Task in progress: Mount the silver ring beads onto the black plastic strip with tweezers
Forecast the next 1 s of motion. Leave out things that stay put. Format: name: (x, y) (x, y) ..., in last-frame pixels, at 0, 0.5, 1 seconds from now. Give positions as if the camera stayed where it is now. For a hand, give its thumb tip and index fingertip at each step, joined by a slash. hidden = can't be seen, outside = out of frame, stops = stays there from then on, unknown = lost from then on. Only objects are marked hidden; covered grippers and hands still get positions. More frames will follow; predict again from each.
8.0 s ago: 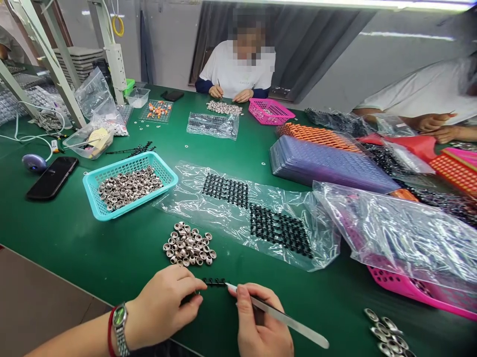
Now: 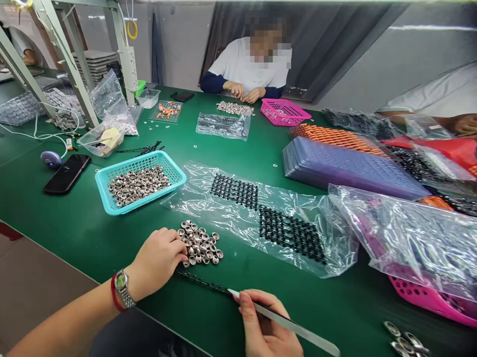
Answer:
left hand: (183, 251)/(183, 258) (200, 292)/(204, 303) (201, 285)/(203, 296)

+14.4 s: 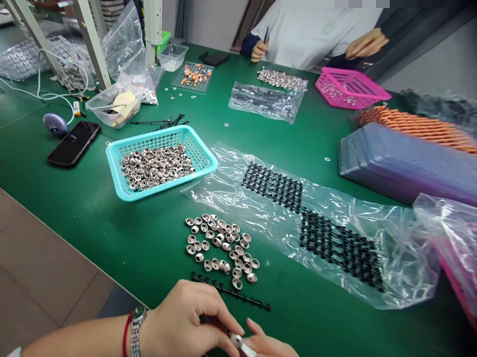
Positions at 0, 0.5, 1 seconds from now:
silver ring bead: (236, 339) (197, 240) hidden
left hand: (248, 355)/(248, 347) (194, 241)/(201, 238) (227, 269)/(229, 277)

